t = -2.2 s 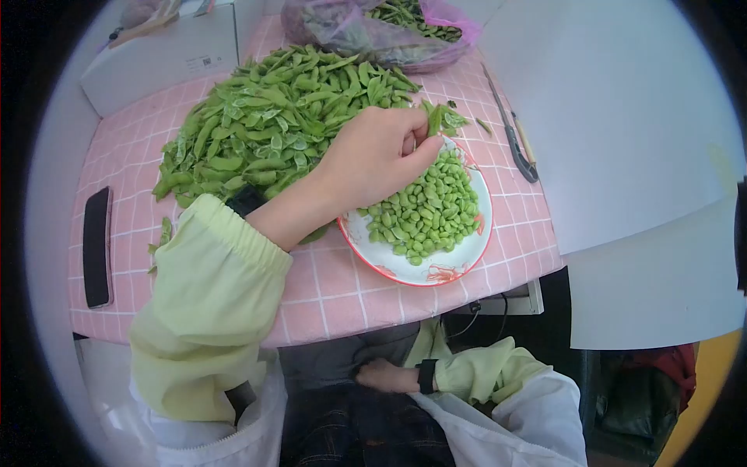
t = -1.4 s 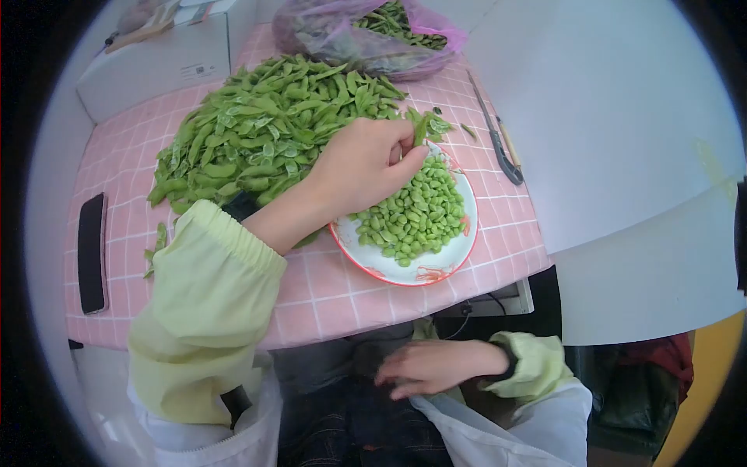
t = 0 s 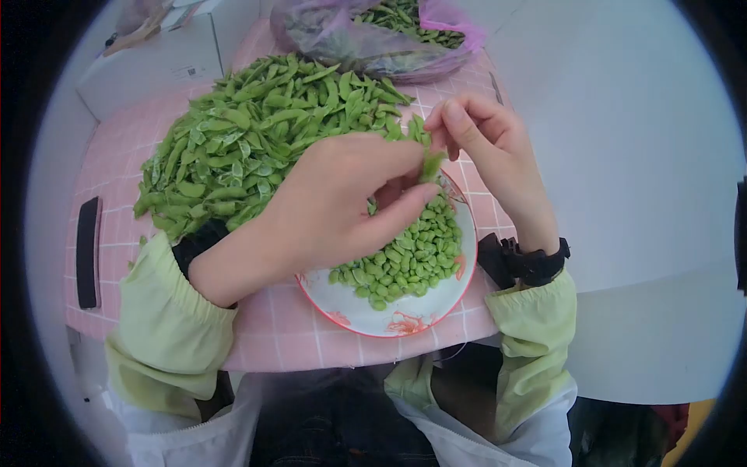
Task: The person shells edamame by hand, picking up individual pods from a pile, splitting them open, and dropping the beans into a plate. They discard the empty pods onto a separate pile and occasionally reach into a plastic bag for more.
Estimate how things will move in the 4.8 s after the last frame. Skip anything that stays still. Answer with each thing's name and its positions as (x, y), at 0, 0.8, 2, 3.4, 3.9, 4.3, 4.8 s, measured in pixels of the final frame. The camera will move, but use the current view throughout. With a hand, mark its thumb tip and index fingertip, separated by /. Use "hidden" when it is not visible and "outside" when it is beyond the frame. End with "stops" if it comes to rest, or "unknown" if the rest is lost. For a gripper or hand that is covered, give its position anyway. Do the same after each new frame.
green edamame pod: (431, 165) (563, 323) (410, 123) (394, 160) (397, 135) (414, 132) (411, 134)
left hand: (425, 197)/(402, 188) (540, 353)/(522, 338) (408, 137)/(373, 128) (422, 194)/(401, 204) (405, 134)/(404, 172) (402, 142)/(399, 165) (402, 150)/(398, 169)
right hand: (448, 109)/(429, 127) (437, 38)/(462, 56) (437, 118)/(441, 111) (389, 220)/(409, 193) (410, 165)/(423, 166) (403, 168)/(420, 168) (403, 169)/(427, 170)

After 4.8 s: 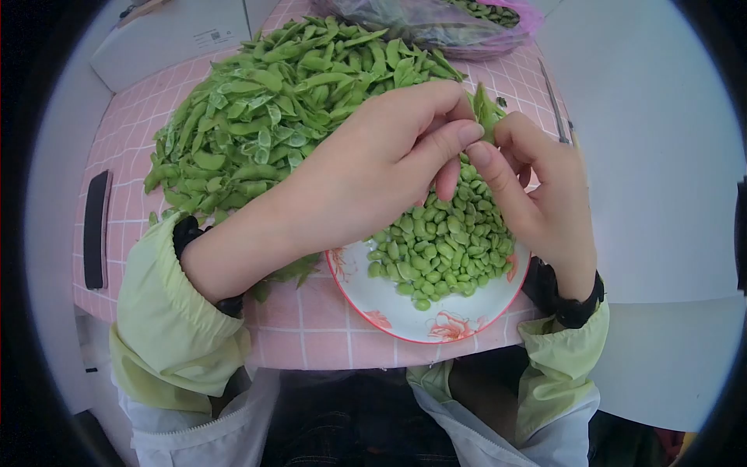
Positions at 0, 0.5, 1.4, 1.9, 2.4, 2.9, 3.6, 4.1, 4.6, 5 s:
green edamame pod: (483, 113) (491, 114) (488, 132) (484, 130) (490, 136) (486, 135) (482, 131) (482, 138) stops
left hand: (475, 130)/(465, 152) (473, 115)/(467, 133) (474, 138)/(461, 148) (473, 135)/(459, 152) (481, 140)/(463, 155) (481, 137)/(463, 156) (477, 149)/(465, 163) (467, 164)/(457, 167) (470, 166)/(461, 160) (465, 174)/(463, 151)
right hand: (470, 152)/(495, 157) (481, 136)/(492, 140) (485, 151)/(486, 164) (481, 147)/(479, 154) (488, 146)/(465, 136) (487, 153)/(466, 145) (477, 166)/(488, 174) (486, 172)/(484, 175) (486, 176)/(485, 180) (485, 179)/(472, 169)

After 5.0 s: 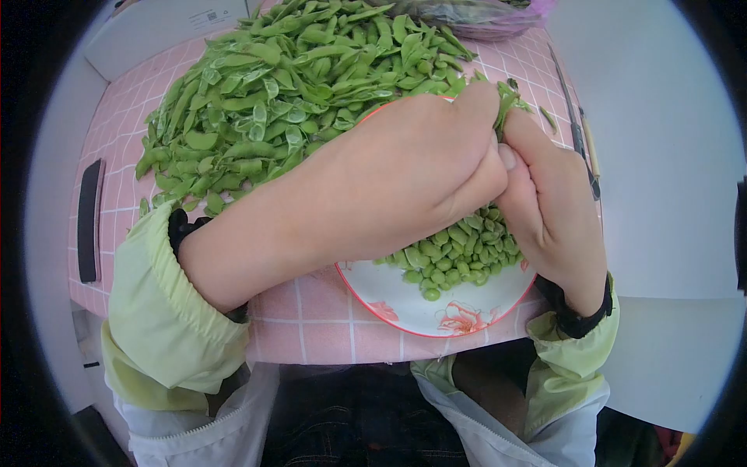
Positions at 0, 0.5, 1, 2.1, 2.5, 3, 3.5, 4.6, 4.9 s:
green edamame pod: (503, 114) (508, 111) (505, 118) (504, 114) (517, 116) (504, 115) (488, 132) stops
left hand: (483, 150)/(479, 126) (489, 136)/(494, 123) (484, 148)/(478, 133) (491, 126)/(506, 127) (508, 112)/(530, 127) (492, 128)/(511, 150) (472, 144)/(489, 160) (479, 185)/(494, 153) (477, 182)/(482, 156)
right hand: (504, 158)/(489, 147) (503, 150)/(490, 143) (492, 162)/(502, 162) (501, 156)/(481, 121) (525, 134)/(481, 91) (512, 145)/(496, 161) (502, 164)/(506, 180) (498, 162)/(501, 154) (497, 160)/(499, 151)

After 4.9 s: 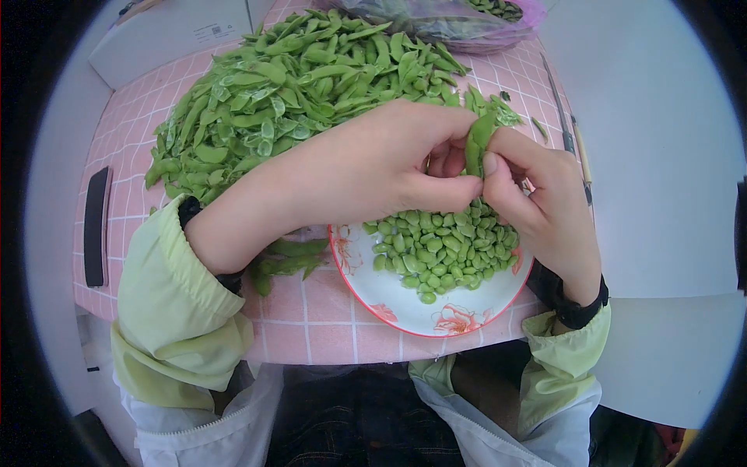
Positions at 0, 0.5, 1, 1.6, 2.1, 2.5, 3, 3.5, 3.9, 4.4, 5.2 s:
green edamame pod: (477, 145) (480, 134) (475, 132) (483, 147) (484, 152) (479, 156) (477, 158) (483, 148) (488, 145) (493, 141) (496, 133)
left hand: (467, 194)/(472, 170) (465, 162)/(472, 167) (466, 162)/(471, 163) (459, 160)/(479, 148) (462, 173)/(481, 160) (446, 189)/(458, 175) (442, 196)/(457, 175) (452, 186)/(450, 179) (449, 192)/(439, 186) (463, 199)/(429, 190) (476, 151)/(453, 167)
right hand: (486, 173)/(488, 165) (489, 158)/(489, 167) (478, 160)/(488, 174) (486, 166)/(499, 174) (485, 168)/(496, 170) (483, 177)/(495, 175) (482, 179)/(494, 177) (485, 168)/(491, 169) (488, 163)/(495, 170) (491, 160)/(495, 165) (496, 147)/(498, 163)

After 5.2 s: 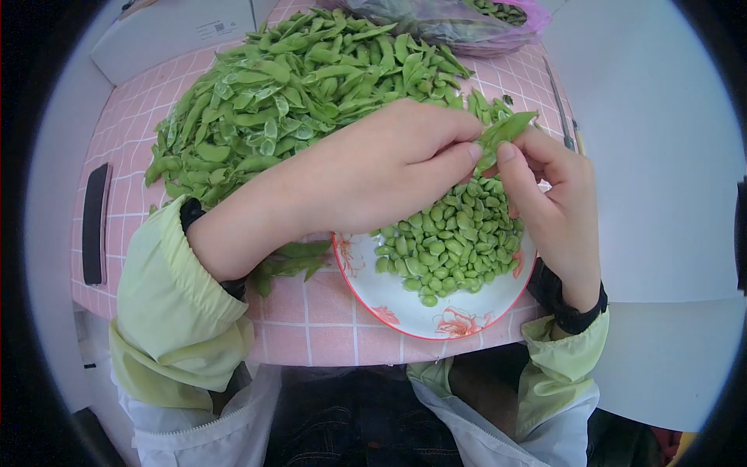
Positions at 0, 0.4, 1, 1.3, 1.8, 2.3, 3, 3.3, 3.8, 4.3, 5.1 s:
green edamame pod: (501, 138) (493, 152) (498, 163) (497, 120) (408, 17) hidden hidden hidden hidden hidden hidden
green edamame pod: hidden hidden hidden hidden hidden hidden (483, 122) (500, 105) (499, 107) (514, 126) (518, 131)
left hand: (481, 155)/(458, 170) (471, 173)/(441, 174) (490, 163)/(486, 179) (491, 145)/(469, 154) (432, 29)/(420, 61) outside/(362, 38) outside/(360, 45) outside/(362, 46) (492, 123)/(501, 87) (475, 127)/(472, 103) (499, 125)/(484, 116)
right hand: (500, 151)/(502, 167) (509, 136)/(509, 174) (515, 135)/(515, 169) (526, 121)/(523, 176) (531, 121)/(524, 130) (514, 97)/(478, 96) (499, 134)/(491, 116) (510, 119)/(508, 108) (519, 116)/(505, 113) (545, 128)/(507, 140) (548, 153)/(505, 164)

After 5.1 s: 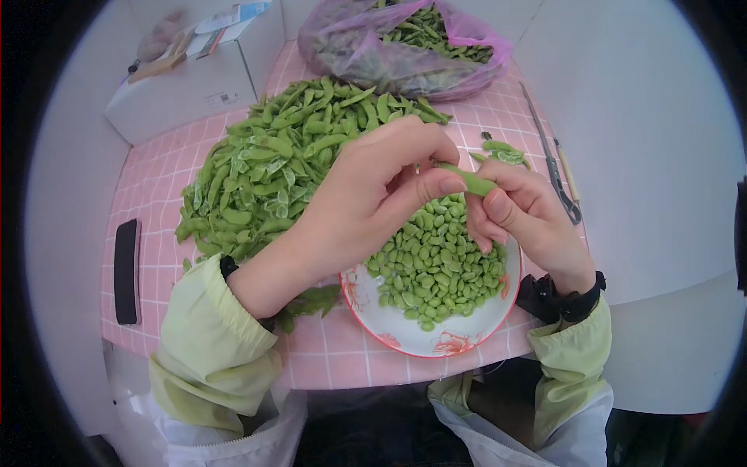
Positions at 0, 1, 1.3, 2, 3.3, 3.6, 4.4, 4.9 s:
green edamame pod: (467, 180) (471, 183) (469, 184) (466, 194) (475, 172) (482, 175) (475, 181) (473, 179)
left hand: (451, 179)/(441, 172) (459, 169)/(445, 190) (461, 160)/(427, 209) (459, 153)/(430, 209) (446, 190)/(450, 179) (448, 196)/(455, 184) (450, 191)/(441, 193) (460, 179)/(450, 206)
right hand: (491, 194)/(461, 208) (471, 198)/(468, 198) (476, 198)/(469, 187) (500, 188)/(484, 169) (470, 191)/(472, 187) (468, 189)/(474, 204) (474, 189)/(474, 216) (480, 185)/(477, 213)

